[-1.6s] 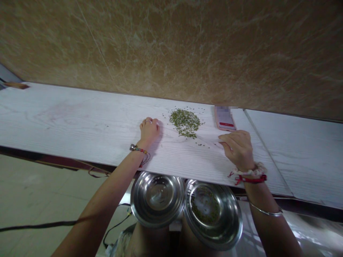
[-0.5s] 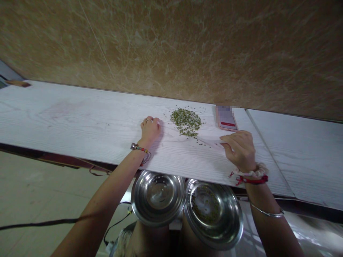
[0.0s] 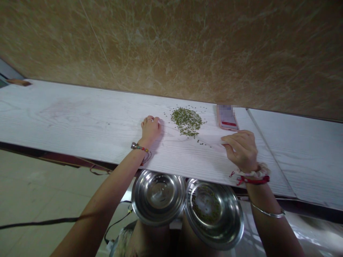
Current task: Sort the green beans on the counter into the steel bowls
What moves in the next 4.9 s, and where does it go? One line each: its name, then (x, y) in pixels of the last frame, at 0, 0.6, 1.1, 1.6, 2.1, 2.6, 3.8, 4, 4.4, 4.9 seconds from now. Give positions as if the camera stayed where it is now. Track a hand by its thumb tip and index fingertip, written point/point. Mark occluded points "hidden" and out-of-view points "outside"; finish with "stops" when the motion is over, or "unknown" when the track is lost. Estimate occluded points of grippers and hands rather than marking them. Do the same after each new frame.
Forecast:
white plastic scraper: (214, 140) (214, 141) (211, 142) (210, 144) (211, 148) (208, 143) (223, 139) (221, 145) (221, 148) (211, 149)
left hand: (158, 124)/(159, 120) (158, 124)/(159, 120) (158, 124)/(159, 120) (158, 125)/(159, 120) (158, 125)/(159, 121) (175, 135)/(179, 128) (182, 146)/(191, 139) (185, 151)/(194, 149) (186, 152)/(191, 150) (183, 150)/(190, 149)
right hand: (225, 141)/(219, 142) (223, 142)/(217, 143) (221, 142)/(215, 143) (221, 144)/(217, 145) (219, 144)/(214, 147) (215, 141)/(212, 142) (235, 141)/(231, 140) (232, 148)/(228, 147) (233, 151)/(229, 148) (220, 154)/(218, 152)

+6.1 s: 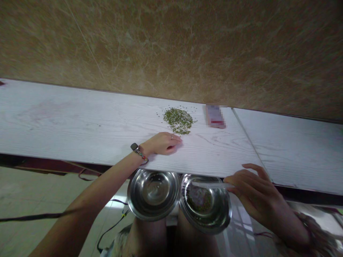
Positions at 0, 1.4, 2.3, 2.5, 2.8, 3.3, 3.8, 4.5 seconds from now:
white plastic scraper: (211, 184) (197, 130) (198, 132) (198, 131) (198, 134) (200, 136) (204, 136) (208, 131)
left hand: (175, 148)/(181, 147) (163, 129)/(169, 128) stops
right hand: (232, 185)/(227, 188) (205, 133)/(202, 133) (205, 134)/(202, 134) (207, 133)/(203, 132) (206, 135)/(202, 135) (208, 136)/(205, 136) (213, 136)/(210, 135) (218, 131)/(216, 129)

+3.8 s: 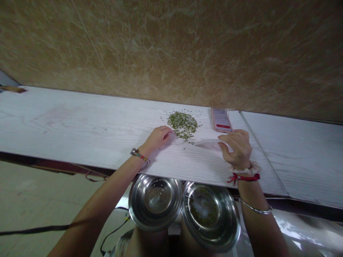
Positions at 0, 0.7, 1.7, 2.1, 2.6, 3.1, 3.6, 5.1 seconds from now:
white plastic scraper: (209, 142) (213, 136) (208, 139) (207, 137) (208, 138) (210, 143) (212, 147) (205, 148)
right hand: (219, 142)/(216, 141) (225, 137)/(223, 135) (217, 139)/(215, 138) (216, 138)/(215, 137) (218, 139)/(216, 138) (221, 140)/(218, 140) (222, 144)/(220, 144) (215, 148)/(212, 147)

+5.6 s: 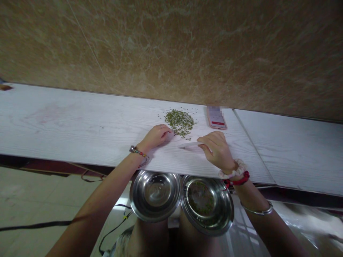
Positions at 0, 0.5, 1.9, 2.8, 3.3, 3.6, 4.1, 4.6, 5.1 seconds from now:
white plastic scraper: (193, 146) (204, 159) (200, 133) (203, 139) (204, 139) (203, 139) (203, 140) (200, 142) (200, 143)
left hand: (166, 133)/(172, 134) (169, 135)/(173, 137) stops
right hand: (198, 143)/(195, 143) (214, 156)/(211, 157) (209, 133)/(207, 133) (211, 139)/(209, 139) (212, 139)/(210, 139) (211, 140)/(210, 139) (211, 140)/(209, 140) (209, 141)/(207, 141) (210, 143)/(207, 143)

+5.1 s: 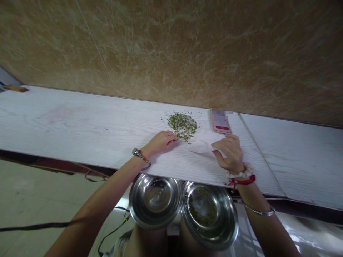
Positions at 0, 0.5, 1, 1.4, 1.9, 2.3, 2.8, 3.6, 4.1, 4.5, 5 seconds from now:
white plastic scraper: (203, 148) (209, 165) (220, 195) (211, 146) (204, 140) (205, 144) (206, 142) (205, 140) (204, 138) stops
right hand: (213, 148)/(211, 149) (223, 164)/(219, 165) (239, 194)/(233, 193) (225, 146)/(223, 145) (211, 141)/(209, 139) (213, 143)/(211, 142) (214, 142)/(212, 140) (213, 140)/(211, 138) (211, 139)/(209, 138) stops

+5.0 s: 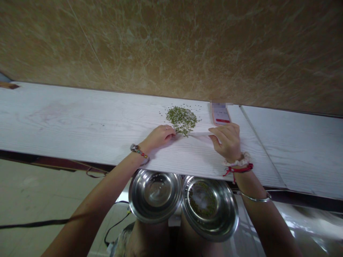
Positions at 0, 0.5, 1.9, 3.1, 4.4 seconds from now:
white plastic scraper: (202, 133) (202, 135) (201, 138) (221, 185) (205, 129)
left hand: (171, 134)/(175, 137) (170, 134)/(175, 137) (170, 134)/(175, 137) (176, 141)/(178, 143) (169, 131)/(173, 134)
right hand: (209, 134)/(207, 132) (210, 135)/(208, 134) (209, 136)/(207, 135) (238, 183)/(234, 185) (213, 127)/(212, 126)

